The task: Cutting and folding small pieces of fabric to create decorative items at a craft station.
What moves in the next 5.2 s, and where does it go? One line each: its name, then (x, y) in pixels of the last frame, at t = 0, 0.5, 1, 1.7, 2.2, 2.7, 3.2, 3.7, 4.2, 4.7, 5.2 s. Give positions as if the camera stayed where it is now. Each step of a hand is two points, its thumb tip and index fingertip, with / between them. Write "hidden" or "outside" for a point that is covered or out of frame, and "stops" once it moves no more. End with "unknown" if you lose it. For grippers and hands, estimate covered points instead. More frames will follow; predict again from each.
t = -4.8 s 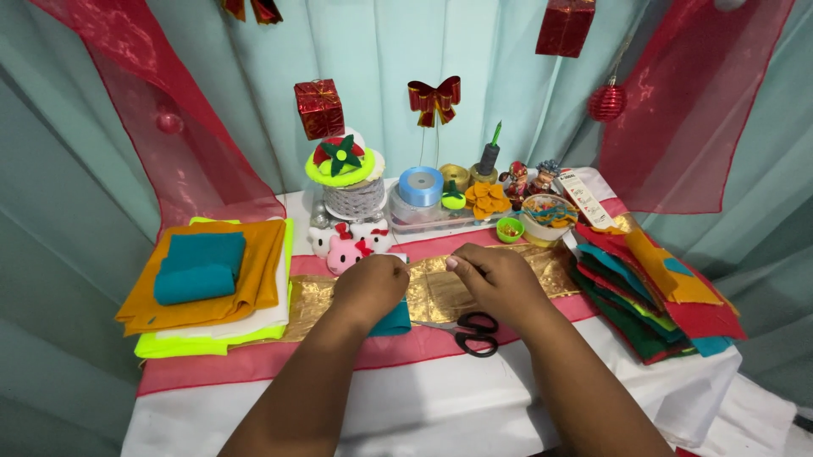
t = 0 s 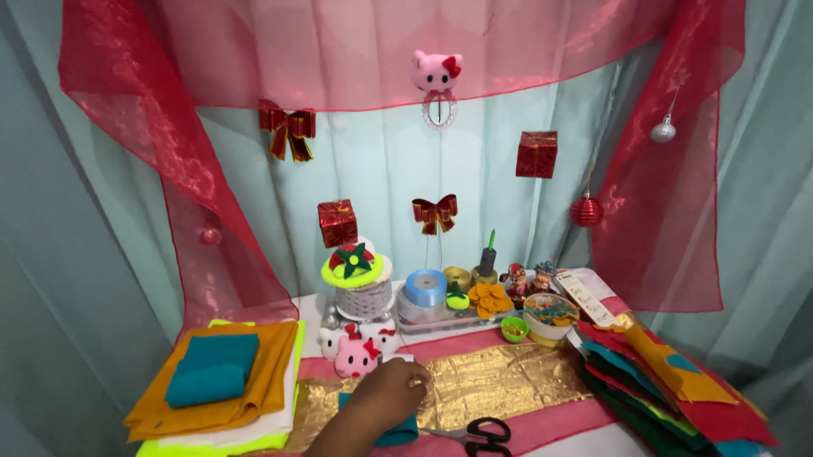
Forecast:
needle with white thread: hidden hidden hidden (425, 327) (402, 402) (460, 322) (511, 316) (530, 332) (534, 343) hidden hidden
left hand: (420, 385)/(431, 383) (421, 385)/(429, 380) (423, 379)/(431, 373) (407, 336)/(411, 313) (398, 327)/(399, 306) (397, 341)/(414, 326) (427, 400)/(452, 395) (438, 428)/(457, 424) (412, 376)/(434, 364) (398, 411)/(395, 395) (395, 397)/(403, 389)

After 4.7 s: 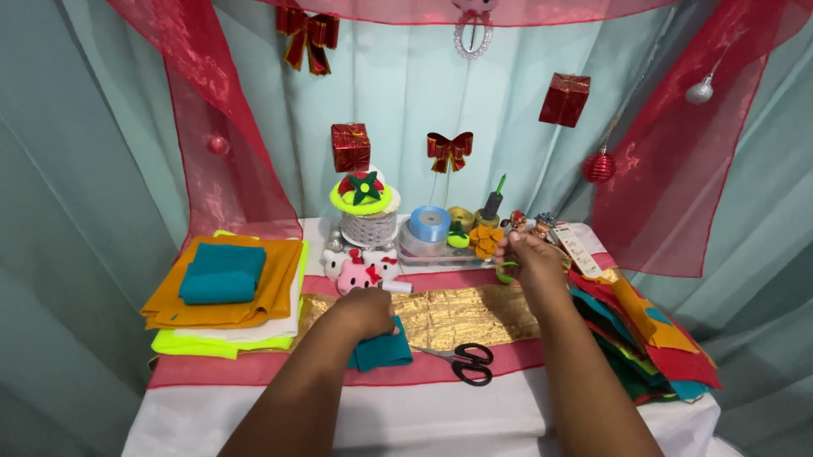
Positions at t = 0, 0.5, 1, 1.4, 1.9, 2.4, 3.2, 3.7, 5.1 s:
small folded teal felt piece: (382, 348) (386, 343) (409, 320) (424, 285) (425, 282) (423, 282) (417, 278) (409, 271) (426, 298)
left hand: (390, 329)/(388, 316) (392, 316)/(399, 311) (411, 297)/(421, 283) (415, 261)/(397, 233) (425, 261)/(420, 265) (425, 259)/(422, 266) (420, 266)/(409, 258) (412, 256)/(396, 249) (414, 264)/(416, 263)
right hand: (512, 235)/(500, 240) (465, 308)/(468, 323) (456, 288)/(455, 281) (446, 278)/(448, 281) (448, 270)/(447, 275) (451, 264)/(448, 264) (442, 277)/(438, 279) (458, 277)/(457, 277) (451, 276)/(451, 274)

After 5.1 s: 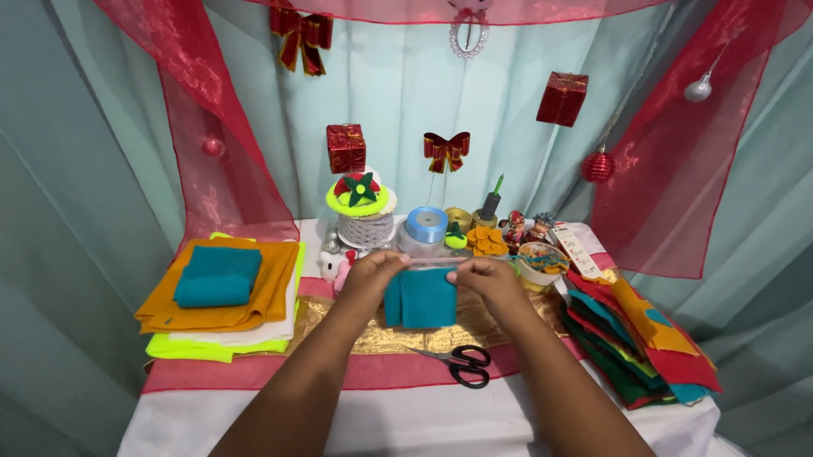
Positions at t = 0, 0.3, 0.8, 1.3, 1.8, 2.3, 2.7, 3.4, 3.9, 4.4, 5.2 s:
small folded teal felt piece: (422, 298) (417, 320) (402, 302) (405, 300) (405, 301) (406, 300) stops
left hand: (410, 265)/(412, 263) (425, 293)/(427, 285) (405, 273)/(410, 272) (409, 271)/(411, 267) (408, 271)/(412, 268) (410, 270)/(411, 267) (411, 271)/(413, 269) (412, 273)/(415, 269) stops
right hand: (448, 276)/(448, 274) (435, 294)/(430, 292) (455, 305)/(449, 304) (454, 302)/(455, 303) (450, 300)/(449, 297) (455, 287)/(456, 279) (441, 285)/(432, 278) (441, 290)/(430, 282) stops

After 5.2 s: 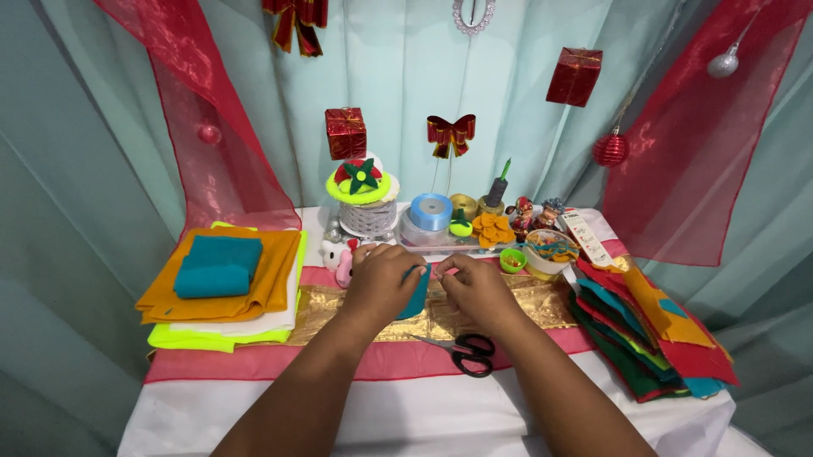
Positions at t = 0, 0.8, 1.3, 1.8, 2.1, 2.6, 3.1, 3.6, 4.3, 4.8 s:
needle with white thread: (434, 268) (431, 268) (432, 269) (433, 271) (441, 264) (492, 241) (503, 203) (467, 229) (427, 259) (424, 261)
right hand: (444, 280)/(436, 277) (441, 280)/(434, 279) (434, 286)/(433, 266) (435, 273)/(438, 265) (448, 258)/(443, 254) (589, 175)/(593, 176) (644, 67)/(648, 73) outside (440, 266)/(431, 258) (438, 276)/(430, 269)

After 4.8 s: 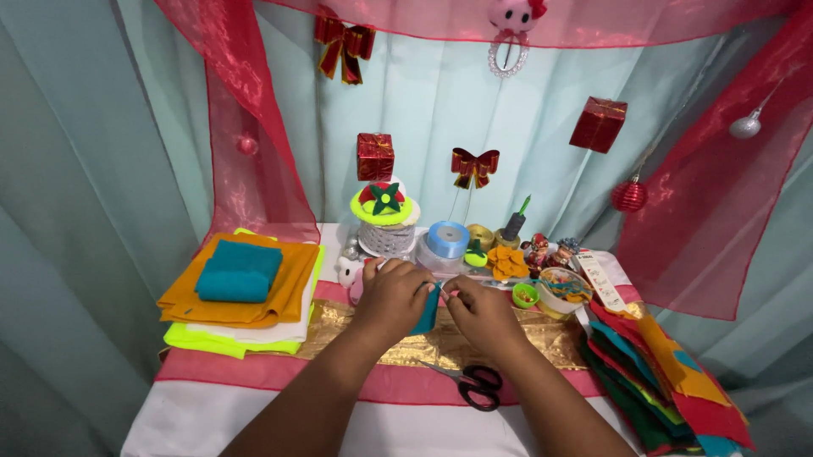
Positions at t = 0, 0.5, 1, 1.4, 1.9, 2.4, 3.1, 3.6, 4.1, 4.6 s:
right hand: (452, 301)/(445, 295) (451, 302)/(444, 294) (451, 301)/(443, 293) (450, 301)/(443, 294) (449, 303)/(442, 297) (447, 300)/(443, 305) (448, 302)/(445, 304) (438, 309)/(442, 288) (439, 318)/(445, 273) (441, 299)/(456, 285)

